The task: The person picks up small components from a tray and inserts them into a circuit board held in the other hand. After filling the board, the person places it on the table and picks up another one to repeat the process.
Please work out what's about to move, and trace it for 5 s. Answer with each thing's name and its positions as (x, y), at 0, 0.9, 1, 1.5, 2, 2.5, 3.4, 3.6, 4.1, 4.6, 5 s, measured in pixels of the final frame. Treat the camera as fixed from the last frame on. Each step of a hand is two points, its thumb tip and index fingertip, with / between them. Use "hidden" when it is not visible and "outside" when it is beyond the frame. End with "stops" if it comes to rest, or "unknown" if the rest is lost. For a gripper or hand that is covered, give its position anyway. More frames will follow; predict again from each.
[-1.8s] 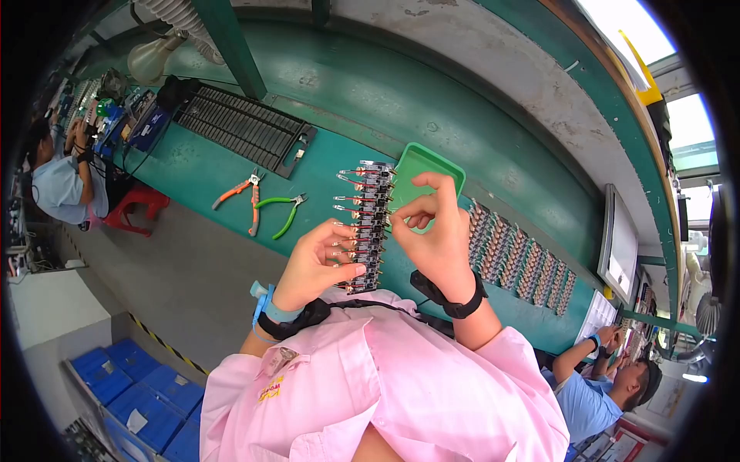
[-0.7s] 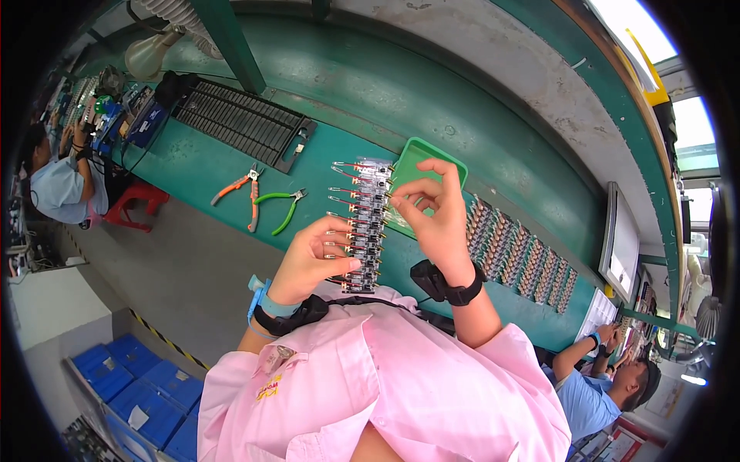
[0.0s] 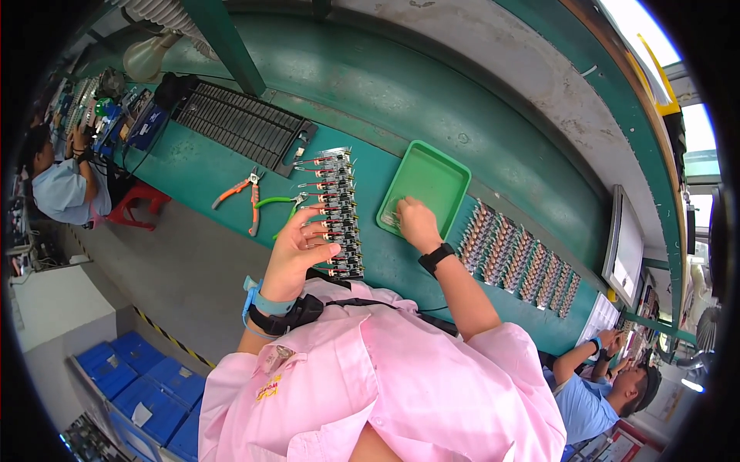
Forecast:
long circuit board strip with red wires: (339, 214) (363, 216) (365, 217) (365, 221) stops
left hand: (336, 249)/(325, 206) (357, 256)/(349, 204) (358, 259)/(350, 206) (358, 264)/(350, 210) stops
right hand: (401, 216)/(402, 210) (407, 222)/(406, 218) (399, 224)/(398, 219) (393, 223)/(393, 216) (394, 222)/(395, 217) (401, 221)/(400, 218) (396, 235)/(393, 228) stops

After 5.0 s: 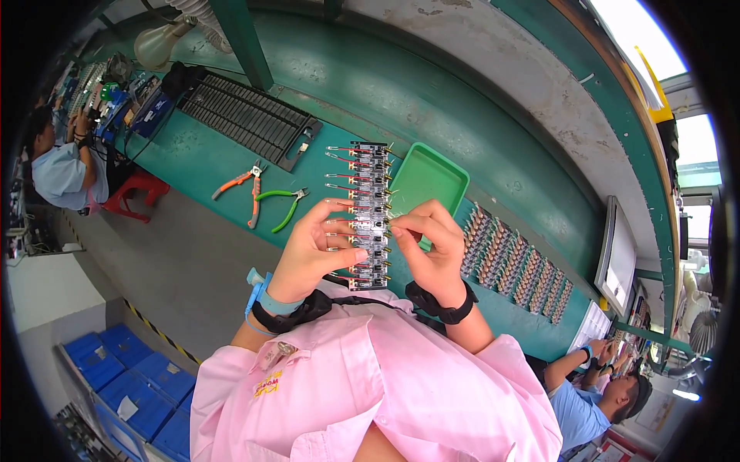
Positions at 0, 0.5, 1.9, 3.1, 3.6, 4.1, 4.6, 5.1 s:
bunch of thin pin-like components: (390, 223) (393, 220) (408, 220) (393, 230) (393, 231) (394, 231) (394, 229) (403, 223)
left hand: (365, 255)/(356, 204) (365, 257)/(359, 207) (362, 238)/(358, 198) (365, 243)/(358, 196) stops
right hand: (398, 229)/(396, 224) (399, 223)/(401, 220) (416, 216)/(414, 214) (396, 236)/(397, 231) (397, 235)/(397, 231) (402, 236)/(401, 231) (403, 234)/(403, 228) (408, 229)/(408, 224)

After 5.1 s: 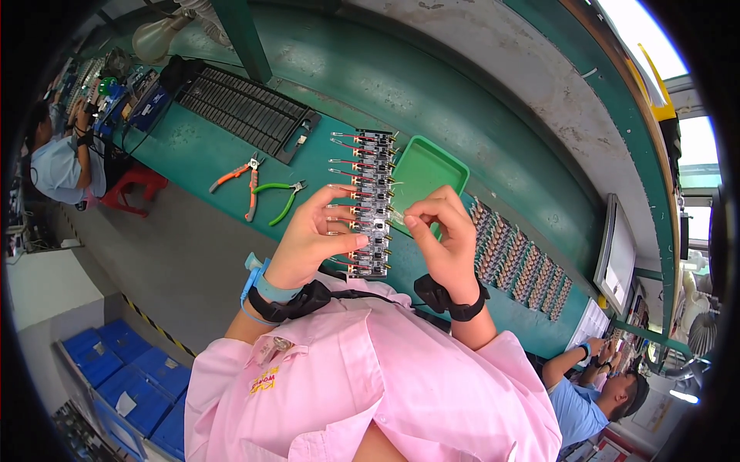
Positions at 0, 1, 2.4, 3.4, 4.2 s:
long circuit board strip with red wires: (368, 202) (367, 200) (317, 189) (317, 191) (349, 188)
bunch of thin pin-like components: (401, 216) (389, 232) hidden hidden hidden
right hand: (406, 222)/(407, 216) (393, 239)/(393, 231) (440, 216)/(456, 207) (431, 212)/(435, 215) (413, 212)/(417, 206)

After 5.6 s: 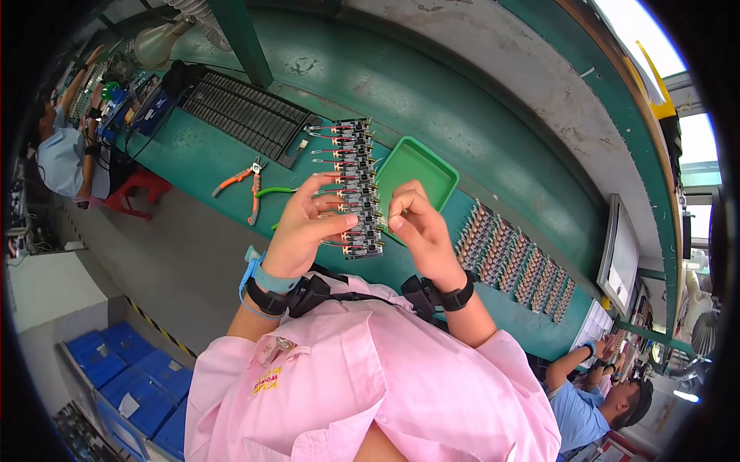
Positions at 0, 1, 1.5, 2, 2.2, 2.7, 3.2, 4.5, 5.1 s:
long circuit board strip with red wires: (357, 188) (355, 188) (355, 188) (358, 190) (352, 186) (344, 183) (342, 183) (349, 184) (357, 187)
left hand: (354, 217)/(347, 176) (351, 215)/(341, 175) (350, 218)/(341, 176) (350, 222)/(346, 176) (350, 216)/(339, 175) (342, 211)/(332, 171) (341, 212)/(329, 172) (353, 220)/(336, 175) (357, 229)/(343, 178)
right hand: (392, 218)/(392, 217) (385, 233)/(391, 228) (389, 230)/(392, 225) (391, 224)/(394, 221) (392, 232)/(394, 229) (394, 233)/(397, 232) (403, 236)/(404, 232) (395, 255)/(401, 221) (395, 255)/(398, 215)

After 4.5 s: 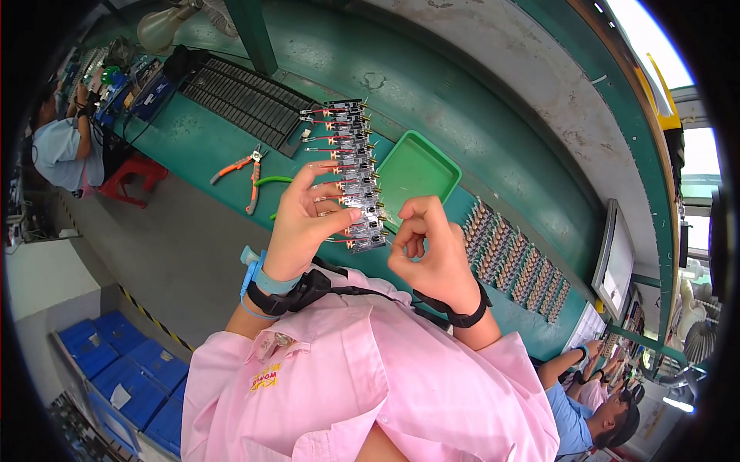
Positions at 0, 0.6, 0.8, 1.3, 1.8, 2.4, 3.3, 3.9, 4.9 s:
long circuit board strip with red wires: (356, 176) (362, 178) (359, 176) (363, 183) (376, 192) (385, 200) (443, 195) (503, 245) (517, 266)
left hand: (359, 212)/(342, 165) (362, 221)/(350, 168) (363, 218)/(349, 169) (361, 214)/(352, 174) (363, 220)/(361, 182) (366, 231)/(366, 188) (414, 208)/(412, 178) (416, 223)/(428, 209) (295, 193)/(301, 193)
right hand: (399, 249)/(408, 215) (399, 250)/(404, 209) (400, 246)/(404, 205) (401, 237)/(410, 194) (411, 205)/(417, 185) (410, 191)/(400, 175) (433, 235)/(428, 235) (477, 270)/(473, 269) (495, 292)/(495, 290)

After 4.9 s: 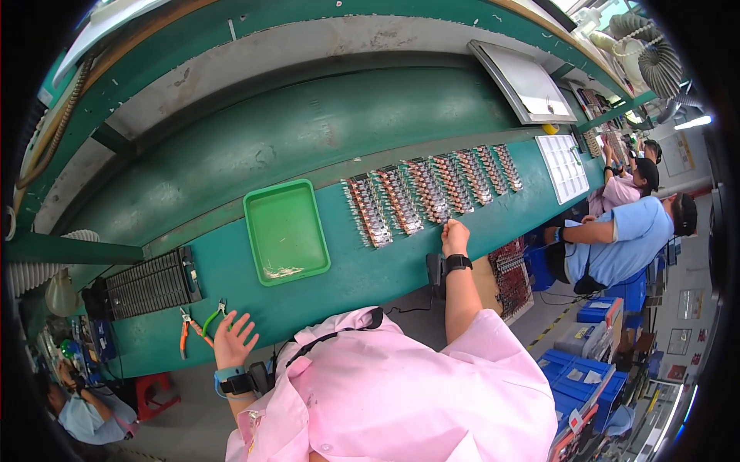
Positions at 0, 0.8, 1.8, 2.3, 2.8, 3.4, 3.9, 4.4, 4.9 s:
right hand: (449, 219)/(447, 218) (449, 219)/(447, 218) (442, 219)/(440, 222) (439, 226)/(436, 228) (377, 254)/(379, 261) (395, 329)/(385, 327) (403, 318)/(393, 315) (411, 319)/(405, 316) (381, 271)/(381, 268)

